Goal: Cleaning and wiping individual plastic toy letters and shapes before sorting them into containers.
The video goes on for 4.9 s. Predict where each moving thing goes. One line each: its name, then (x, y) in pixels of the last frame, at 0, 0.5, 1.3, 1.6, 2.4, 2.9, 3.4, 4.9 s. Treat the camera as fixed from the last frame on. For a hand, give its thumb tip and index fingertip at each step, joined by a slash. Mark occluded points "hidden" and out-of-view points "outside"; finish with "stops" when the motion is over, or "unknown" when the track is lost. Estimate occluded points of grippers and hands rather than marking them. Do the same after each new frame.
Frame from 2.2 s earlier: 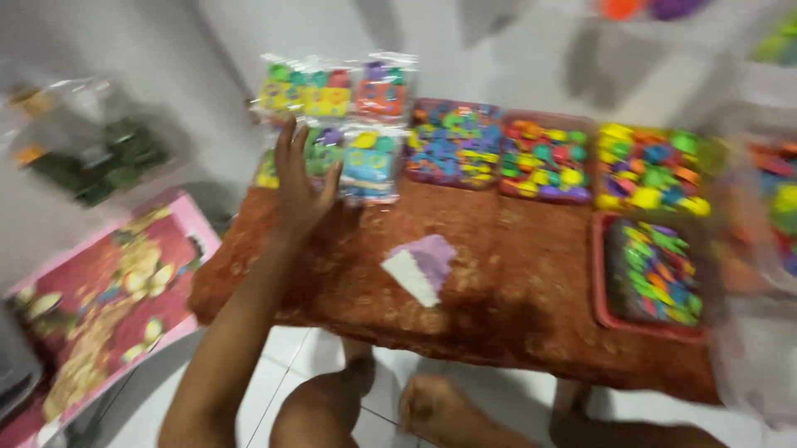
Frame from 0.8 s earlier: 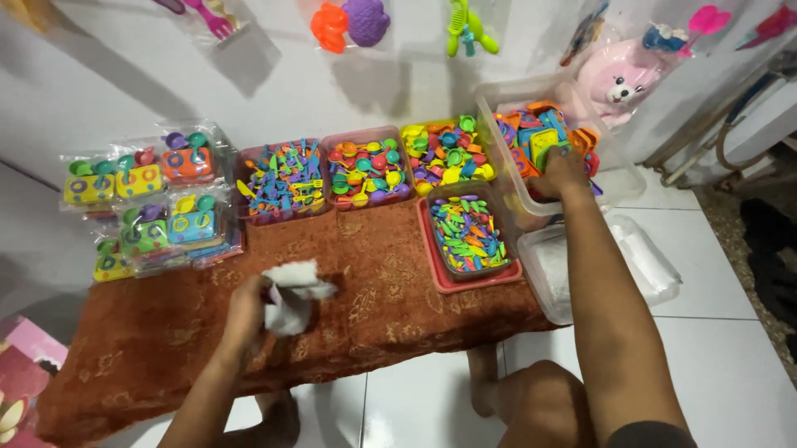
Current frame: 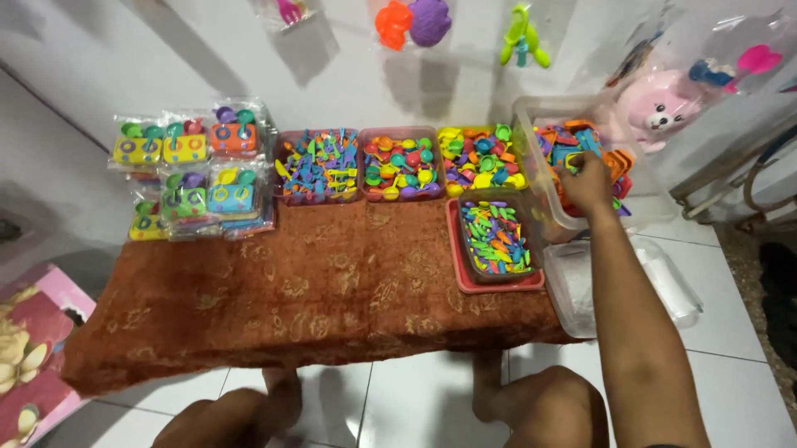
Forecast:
white and purple wiping cloth: hidden hidden (382, 257) (381, 249) (346, 233) (411, 230) (370, 239) (353, 239)
orange plastic toy stove: hidden hidden (607, 156) (397, 223) (370, 248) (386, 238) (346, 236) (347, 250)
right hand: (565, 171)/(572, 165) (536, 191)/(540, 173) (578, 160)/(582, 163) (400, 247)/(410, 240) (376, 241)/(406, 207) (384, 232)/(398, 228) (362, 280)/(372, 238) (358, 274)/(355, 245)

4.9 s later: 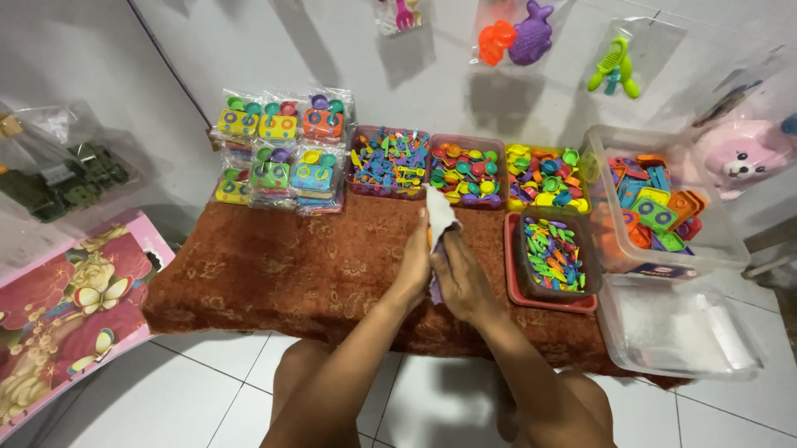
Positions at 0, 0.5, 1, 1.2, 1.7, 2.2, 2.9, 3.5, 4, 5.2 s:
white and purple wiping cloth: (441, 224) (451, 218) (454, 229) (445, 248) (446, 223) (430, 234) (446, 223) (427, 235) (432, 229) (455, 215)
orange plastic toy stove: (430, 234) (438, 215) (439, 214) (436, 224) (424, 229) (414, 233) (430, 234) (419, 233) (411, 232) (440, 218)
left hand: (425, 203)/(452, 227) (443, 223)/(436, 192) (438, 221)/(439, 200) (429, 213)/(436, 194) (398, 204)/(440, 204) (404, 207)/(432, 214) (415, 208)/(442, 202) (408, 204)/(419, 213) (388, 205)/(426, 211) (439, 227)/(444, 203)
right hand: (435, 258)/(433, 233) (459, 253)/(442, 225) (455, 258)/(446, 229) (443, 272)/(427, 269) (421, 274)/(432, 237) (420, 269)/(424, 248) (427, 266)/(433, 234) (418, 269)/(426, 249) (418, 271)/(424, 249) (446, 246)/(448, 223)

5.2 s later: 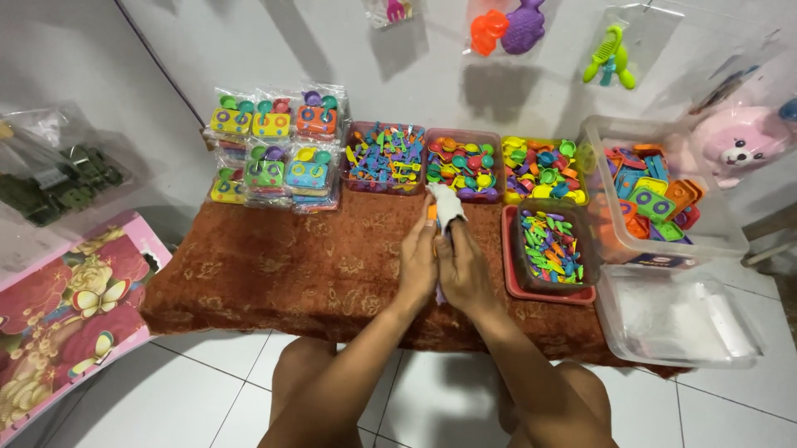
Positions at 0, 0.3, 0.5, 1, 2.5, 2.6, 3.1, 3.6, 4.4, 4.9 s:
white and purple wiping cloth: (447, 210) (447, 212) (445, 212) (436, 216) (443, 214) (436, 215) (420, 233) (408, 231) (414, 218) (441, 221)
orange plastic toy stove: (432, 214) (431, 227) (431, 215) (427, 204) (428, 234) (425, 235) (397, 216) (387, 215) (411, 251) (423, 222)
left hand: (431, 223)/(435, 199) (431, 219)/(439, 200) (433, 213)/(442, 194) (427, 206)/(439, 191) (418, 212)/(432, 239) (418, 211)/(431, 240) (377, 196)/(401, 207) (377, 200)/(392, 190) (379, 189)/(418, 198) (440, 230)/(438, 236)
right hand: (438, 241)/(440, 219) (434, 243)/(435, 223) (431, 251)/(434, 222) (422, 263)/(430, 231) (433, 240)/(428, 240) (429, 242)/(426, 241) (416, 262)/(409, 264) (405, 266)/(402, 266) (421, 251)/(414, 241) (448, 234)/(440, 250)

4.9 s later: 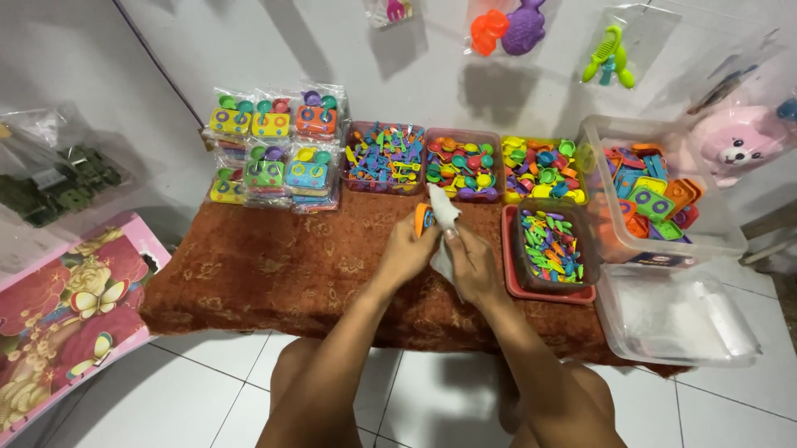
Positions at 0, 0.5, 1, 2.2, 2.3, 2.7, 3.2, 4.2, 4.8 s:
white and purple wiping cloth: (443, 219) (433, 215) (447, 213) (424, 214) (423, 216) (426, 224) (448, 220) (456, 209) (441, 256)
orange plastic toy stove: (425, 220) (421, 230) (428, 230) (412, 226) (408, 225) (407, 218) (437, 233) (435, 225) (445, 239)
left hand: (442, 229)/(440, 234) (431, 237)/(438, 224) (435, 229)/(437, 223) (384, 184)/(401, 190) (385, 181)/(398, 187) (394, 196)/(418, 196) (436, 209)/(446, 202) (432, 248)/(439, 228) (401, 278)/(393, 247)
right hand: (451, 232)/(442, 248) (443, 243)/(435, 232) (443, 236)/(438, 256) (436, 244)/(425, 221) (432, 250)/(420, 227) (430, 259)/(422, 244) (451, 241)/(441, 230) (455, 237)/(444, 224) (458, 236)/(459, 236)

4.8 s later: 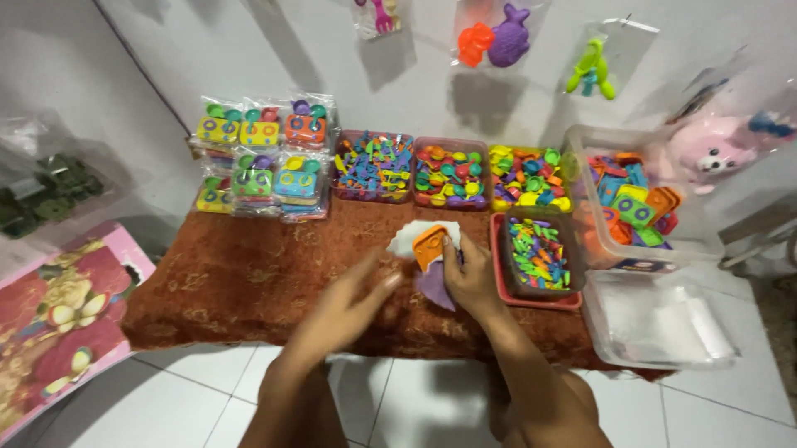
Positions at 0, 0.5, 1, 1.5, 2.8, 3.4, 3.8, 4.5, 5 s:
white and purple wiping cloth: (426, 264) (428, 260) (438, 250) (446, 228) (471, 217) (452, 213) (421, 227) (428, 225) (418, 235)
orange plastic toy stove: (430, 246) (439, 244) (454, 233) (427, 242) (432, 225) (412, 227) (401, 239) (405, 242) (400, 248)
right hand: (442, 244)/(443, 244) (455, 236)/(450, 252) (470, 227)/(464, 239) (444, 241)/(453, 239) (449, 225)/(460, 228) (442, 230)/(439, 224) (404, 241)/(414, 262) (428, 240)/(420, 235) (411, 247)/(408, 241)

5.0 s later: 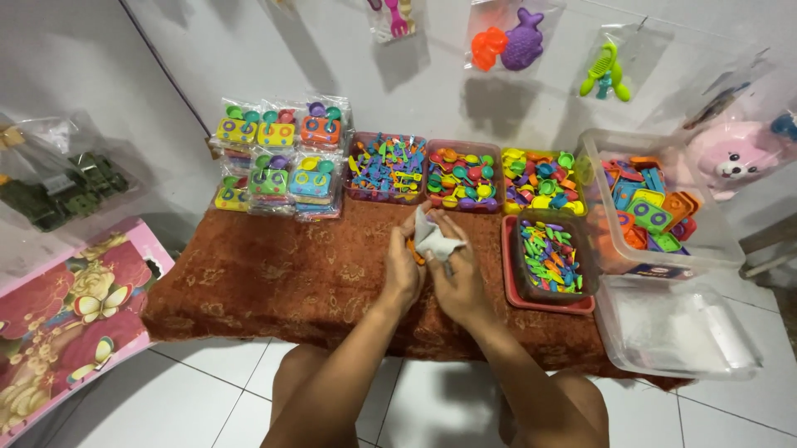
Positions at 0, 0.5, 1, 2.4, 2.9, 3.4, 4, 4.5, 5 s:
orange plastic toy stove: (415, 251) (415, 252) (419, 241) (418, 247) (409, 237) (424, 262) (399, 254) (410, 253) (427, 248)
left hand: (407, 228)/(420, 202) (408, 223)/(424, 214) (406, 218)/(424, 213) (402, 227)/(415, 208) (400, 219)/(414, 202) (418, 226)/(438, 224) (393, 212)/(411, 212) (404, 218)/(420, 214) (415, 224)/(434, 213)
right hand: (427, 250)/(424, 244) (424, 251)/(418, 240) (437, 246)/(432, 244) (431, 247)/(428, 241) (445, 247)/(434, 236) (445, 235)/(455, 221) (411, 282)/(422, 229) (427, 257)/(415, 237) (440, 244)/(432, 234)

